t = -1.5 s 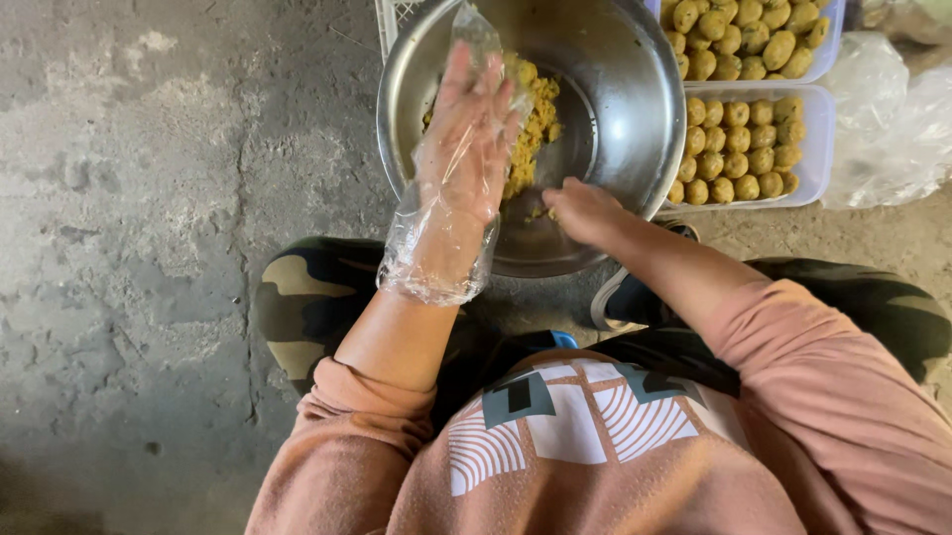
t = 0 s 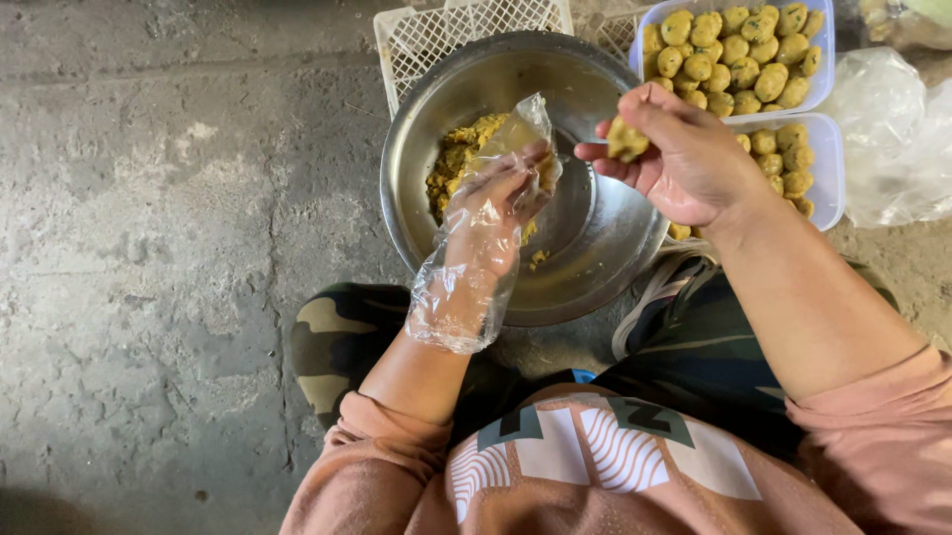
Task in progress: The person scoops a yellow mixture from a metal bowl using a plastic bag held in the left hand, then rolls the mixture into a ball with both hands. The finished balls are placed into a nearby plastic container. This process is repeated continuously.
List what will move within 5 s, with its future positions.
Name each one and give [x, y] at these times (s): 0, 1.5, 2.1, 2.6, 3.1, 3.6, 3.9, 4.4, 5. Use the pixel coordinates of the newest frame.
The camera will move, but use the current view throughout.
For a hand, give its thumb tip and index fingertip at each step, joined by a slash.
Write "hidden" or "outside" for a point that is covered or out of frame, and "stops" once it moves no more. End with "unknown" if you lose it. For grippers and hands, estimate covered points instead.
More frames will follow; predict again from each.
yellow dough ball: [626, 140] [669, 130] hidden hidden hidden hidden [532, 216] [514, 218] [530, 221]
left hand: [517, 174]/[526, 152] [483, 146]/[510, 117] [498, 152]/[548, 139] [490, 149]/[529, 131] [467, 225]/[495, 153] [474, 198]/[530, 138] [467, 145]/[537, 104] [469, 146]/[522, 95] [500, 156]/[543, 117]
right hand: [629, 108]/[624, 111] [712, 37]/[681, 123] [737, 37]/[678, 133] [508, 196]/[497, 106] [480, 311]/[436, 234] [490, 291]/[457, 201] [592, 191]/[550, 122] [497, 241]/[503, 191] [528, 243]/[527, 197]

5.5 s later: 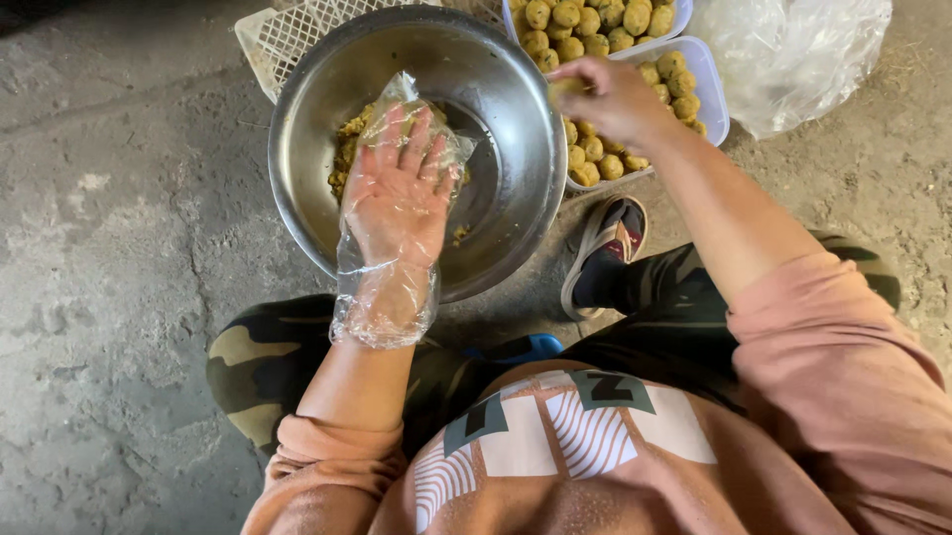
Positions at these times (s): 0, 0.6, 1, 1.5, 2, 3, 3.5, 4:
yellow dough ball: hidden hidden hidden [493, 150] [443, 151] [459, 129] [443, 149] [501, 111]
left hand: [360, 147]/[398, 107] [322, 155]/[349, 103] [303, 154]/[334, 99] [374, 171]/[378, 132] [433, 158]/[429, 134] [393, 158]/[403, 140] [423, 161]/[425, 153] [430, 162]/[427, 152]
right hand: [557, 104]/[551, 85] [556, 94]/[554, 85] [473, 184]/[441, 153] [488, 151]/[490, 147] [446, 199]/[426, 128] [458, 100]/[467, 103] [446, 135]/[433, 129] [473, 100]/[461, 100]

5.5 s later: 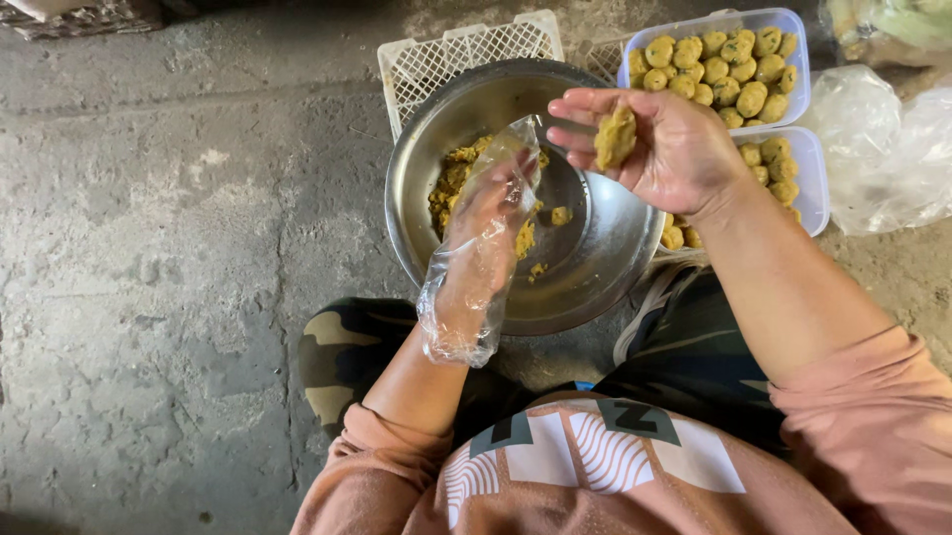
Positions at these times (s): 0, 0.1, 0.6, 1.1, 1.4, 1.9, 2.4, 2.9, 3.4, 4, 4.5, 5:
yellow dough ball: [614, 137] [622, 129] [598, 152] [601, 143] [603, 137] hidden hidden hidden hidden [511, 222] [640, 156] hidden
left hand: [500, 185]/[508, 165] [492, 184]/[506, 151] [466, 161]/[520, 137] [479, 162]/[532, 139] [488, 161]/[538, 141] [463, 188]/[499, 120] [533, 231]/[556, 168] [474, 185]/[522, 127] [443, 246]/[457, 163] [446, 156]/[500, 122] [461, 167]/[508, 140] [458, 168]/[505, 137]
right hand: [639, 59]/[622, 142] [651, 56]/[627, 136] [628, 59]/[611, 144] [637, 64]/[624, 143] [630, 64]/[605, 142] [503, 304]/[441, 249] [518, 188]/[498, 114] [483, 276]/[449, 198] [470, 285]/[448, 206] [510, 242]/[513, 196] [633, 171]/[630, 153] [671, 228]/[682, 210]

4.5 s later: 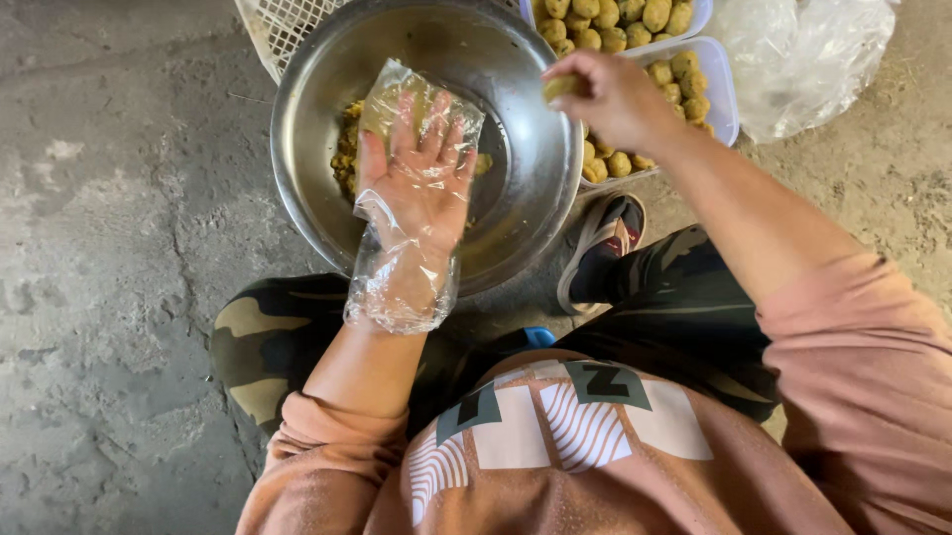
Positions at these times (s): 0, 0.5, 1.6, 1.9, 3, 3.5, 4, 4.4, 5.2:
yellow dough ball: hidden hidden hidden [496, 138] [479, 133] [523, 120] [527, 102] [513, 113] [488, 134]
left hand: [360, 127]/[413, 88] [357, 129]/[408, 85] [308, 144]/[348, 92] [347, 136]/[368, 103] [448, 142]/[462, 122] [447, 143]/[451, 127] [448, 147]/[449, 128] [454, 162]/[457, 106] [462, 140]/[451, 132]
right hand: [557, 107]/[551, 86] [607, 164]/[616, 144] [474, 190]/[462, 157] [504, 144]/[500, 128] [486, 120]/[476, 105] [485, 150]/[479, 128] [503, 68]/[496, 92] outside/[541, 73] [479, 149]/[468, 113]

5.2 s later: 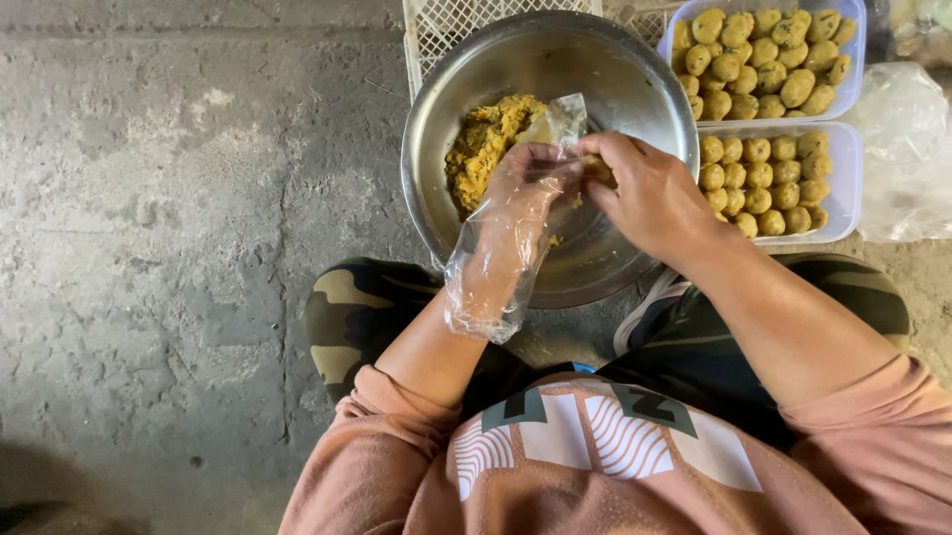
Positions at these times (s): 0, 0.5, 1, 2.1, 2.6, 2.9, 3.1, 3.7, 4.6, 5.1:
yellow dough ball: [597, 169] [666, 146] [650, 178] hidden hidden hidden hidden [545, 224] [652, 134] hidden
left hand: [571, 169]/[560, 160] [561, 161]/[563, 149] [516, 139]/[529, 105] [508, 160]/[566, 140] [508, 200]/[522, 98] [492, 150]/[531, 92] [509, 209]/[512, 136] [494, 215]/[509, 122] [484, 130]/[533, 101] [471, 133]/[516, 101]
right hand: [586, 182]/[585, 147] [645, 113]/[639, 110] [677, 73]/[649, 153] [516, 210]/[510, 113] [509, 303]/[457, 237] [508, 268]/[478, 188] [536, 235]/[495, 152] [575, 245]/[508, 166] [661, 152]/[644, 134] [721, 155]/[739, 142]

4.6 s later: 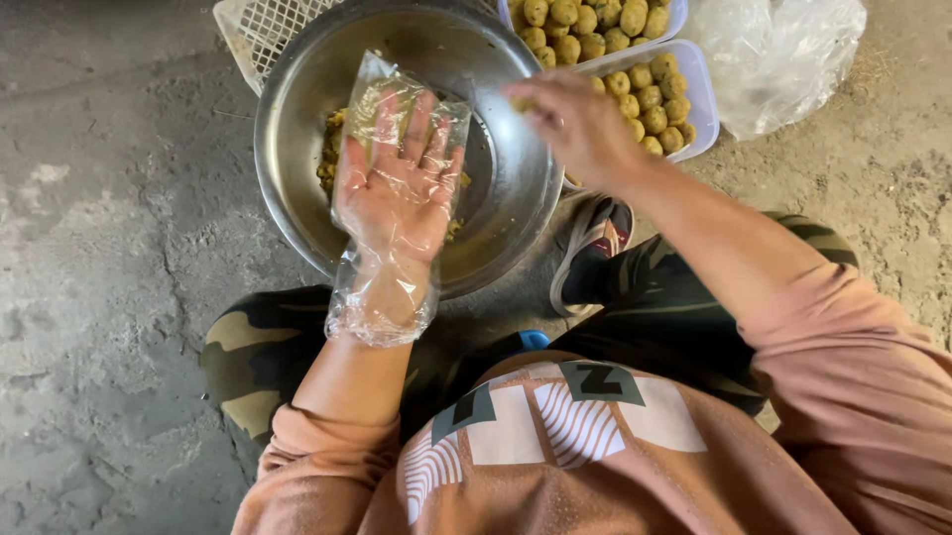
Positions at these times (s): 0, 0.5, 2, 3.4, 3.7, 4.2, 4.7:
yellow dough lump: hidden hidden hidden [491, 166] [521, 107] [551, 113] [463, 163]
left hand: [345, 138]/[390, 95] [333, 144]/[373, 100] [320, 144]/[363, 77] [258, 124]/[289, 48] [276, 131]/[311, 69] [397, 156]/[421, 130] [435, 171]/[435, 154]
right hand: [535, 117]/[515, 102] [607, 103]/[620, 87] [398, 275]/[392, 242] [475, 141]/[475, 154] [501, 59]/[486, 64] [562, 18]/[562, 114] [468, 181]/[437, 147]

